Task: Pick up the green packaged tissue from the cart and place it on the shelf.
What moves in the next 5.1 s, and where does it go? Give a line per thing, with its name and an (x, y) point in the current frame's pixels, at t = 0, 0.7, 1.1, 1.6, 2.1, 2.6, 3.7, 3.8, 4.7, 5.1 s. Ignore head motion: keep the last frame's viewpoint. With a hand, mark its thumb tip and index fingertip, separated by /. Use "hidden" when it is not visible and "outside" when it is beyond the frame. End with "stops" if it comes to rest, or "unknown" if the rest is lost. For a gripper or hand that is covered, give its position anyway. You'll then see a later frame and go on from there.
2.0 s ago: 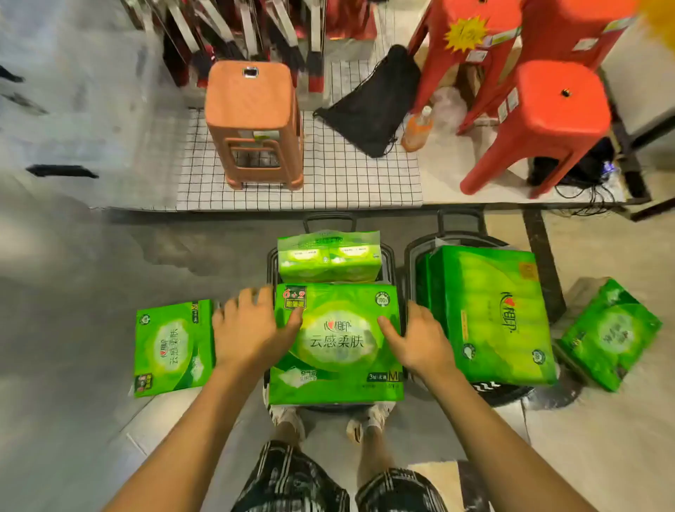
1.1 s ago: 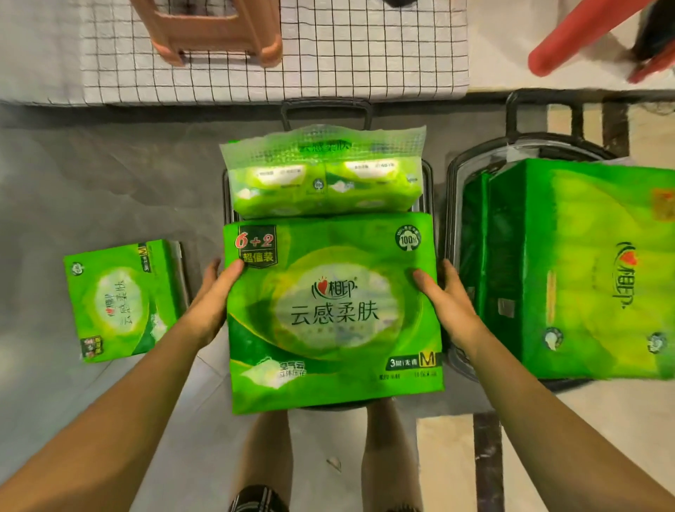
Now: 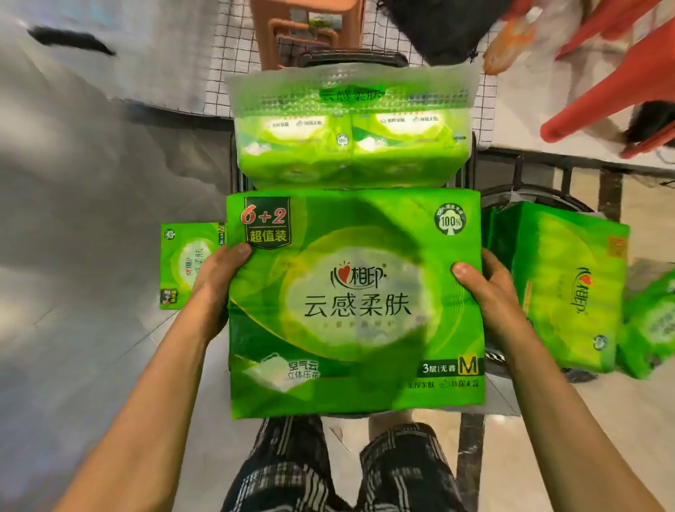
black shopping basket with green 6+2 tissue packs: (354, 264) hidden hidden hidden hidden hidden hidden hidden hidden outside

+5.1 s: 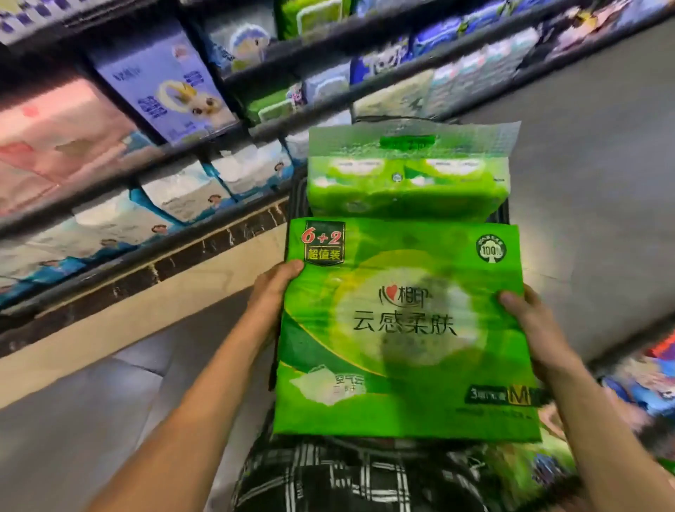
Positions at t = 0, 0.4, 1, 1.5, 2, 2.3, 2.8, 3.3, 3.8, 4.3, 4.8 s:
black shopping basket with green 6+2 tissue packs: (403, 301) (372, 264) (349, 264) (349, 264) (349, 264) (349, 264) hidden hidden hidden hidden hidden
left hand: (301, 264)/(308, 270) (312, 269)/(319, 271) (309, 264)/(296, 269) (239, 236)/(212, 219) (27, 312)/outside outside outside outside outside unknown
right hand: (474, 289)/(476, 282) (417, 253)/(419, 246) (401, 247)/(413, 238) (367, 205)/(390, 184) (97, 249)/(133, 182) outside outside outside outside outside outside

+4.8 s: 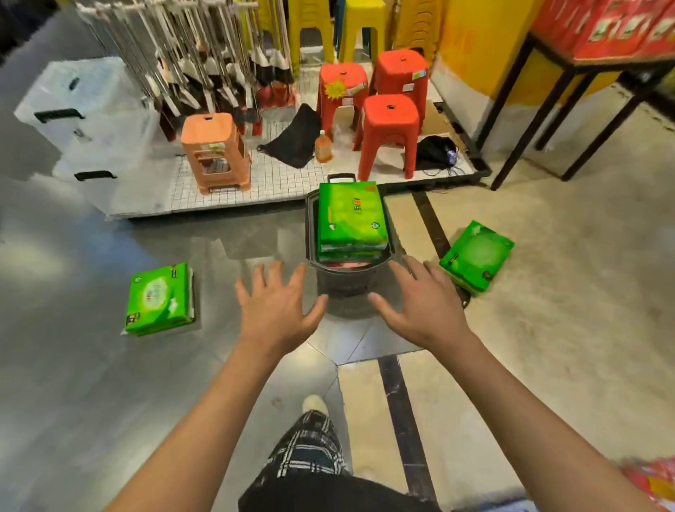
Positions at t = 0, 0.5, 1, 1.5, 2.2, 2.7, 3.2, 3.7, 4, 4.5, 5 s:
black shopping basket: (349, 243) (349, 243) (349, 243) (349, 243) (346, 245) (339, 227) (316, 174) (288, 149) (282, 157) (263, 228) (292, 367)
green and yellow 10-pack of tissues: (351, 215) (351, 215) (351, 215) (351, 215) (347, 215) (336, 190) (307, 118) (283, 85) (280, 91) (267, 163) (292, 323)
left hand: (323, 288)/(300, 257) (336, 160)/(319, 154) (343, 141)/(324, 145) (326, 207)/(303, 209) (323, 200)/(308, 215) (310, 184)/(300, 200) (266, 107)/(260, 134) (237, 71)/(224, 104) (240, 86)/(223, 127) (275, 172)/(264, 237) (356, 382)/(357, 450)
right hand: (373, 289)/(392, 259) (380, 169)/(398, 166) (380, 147)/(395, 154) (373, 200)/(394, 204) (370, 206)/(381, 217) (358, 174)/(363, 183) (336, 104)/(340, 107) (308, 62)/(307, 80) (290, 59)/(283, 84) (227, 126)/(218, 150) (213, 290)/(197, 335)

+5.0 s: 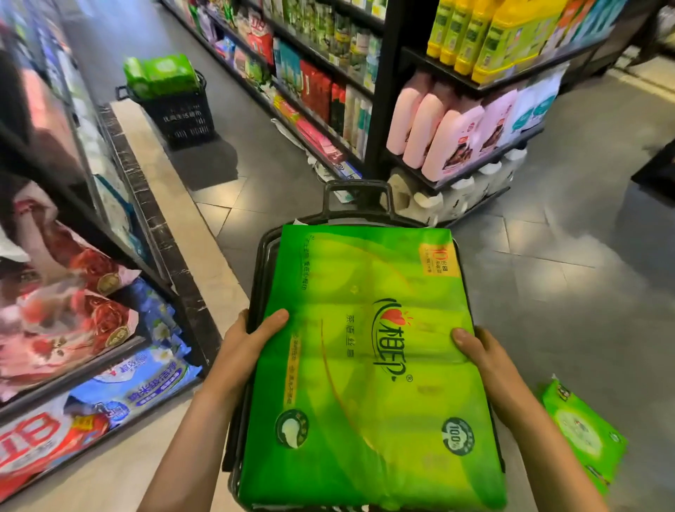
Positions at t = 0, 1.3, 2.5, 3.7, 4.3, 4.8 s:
black shopping basket: (361, 367) (260, 104) (186, 1) outside (126, 3) (137, 30)
green and yellow 10-pack of tissues: (371, 359) (263, 97) outside outside outside (133, 23)
left hand: (286, 311)/(275, 301) (209, 68)/(200, 99) outside/(139, 9) outside/(99, 13) (117, 14)/(123, 35) (129, 31)/(130, 52)
right hand: (454, 326)/(445, 319) (297, 61)/(311, 82) outside outside outside (122, 8)/(121, 28)

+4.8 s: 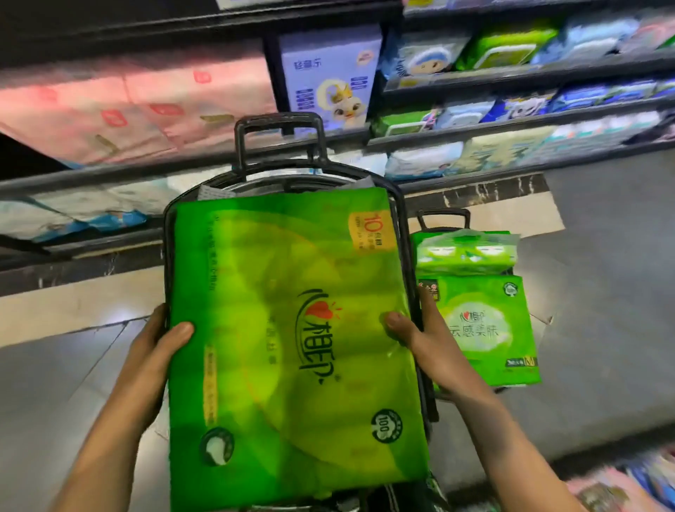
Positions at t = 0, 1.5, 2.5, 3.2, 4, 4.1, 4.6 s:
black shopping basket: (295, 343) (300, 320) stops
green and yellow 10-pack of tissues: (295, 343) (308, 317) (308, 317) (308, 317) (276, 319) (261, 319) (59, 376)
left hand: (193, 330)/(197, 305) (226, 306)/(213, 284) (189, 343)/(200, 290) (300, 282)/(303, 249) (267, 245)/(269, 233) (248, 230)/(253, 219) outside
right hand: (377, 318)/(405, 280) (331, 302)/(359, 284) (280, 474)/(340, 467) (298, 378)/(311, 402) (302, 401)/(303, 403) (292, 415)/(298, 423) outside

